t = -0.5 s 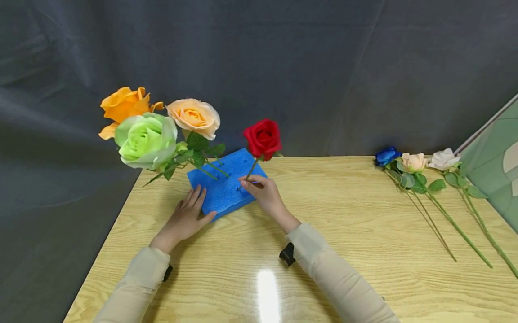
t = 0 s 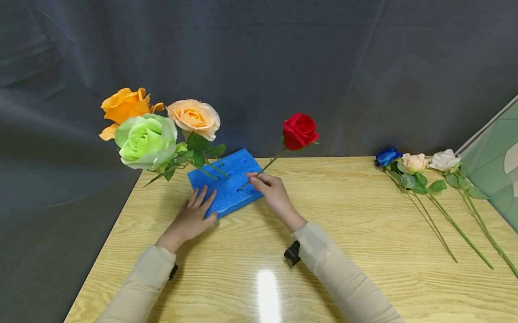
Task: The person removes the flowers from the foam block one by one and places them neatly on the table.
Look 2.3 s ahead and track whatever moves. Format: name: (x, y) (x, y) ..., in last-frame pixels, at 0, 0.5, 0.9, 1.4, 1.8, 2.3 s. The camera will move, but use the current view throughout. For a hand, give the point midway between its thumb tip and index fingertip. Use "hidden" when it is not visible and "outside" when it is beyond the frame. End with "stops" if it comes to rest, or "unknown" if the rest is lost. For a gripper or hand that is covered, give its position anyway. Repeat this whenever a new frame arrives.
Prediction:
red rose: (289, 145) (316, 129) (317, 115) (335, 110) (346, 110) (372, 111)
right hand: (254, 176) (266, 169) (278, 170) (307, 170) (325, 166) (348, 164)

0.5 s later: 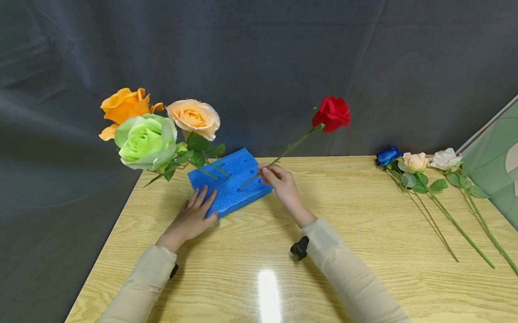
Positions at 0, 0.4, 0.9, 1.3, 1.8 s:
red rose: (316, 128) (317, 114) (336, 109) (347, 109) (373, 110)
right hand: (266, 169) (278, 169) (307, 169) (325, 165) (348, 164)

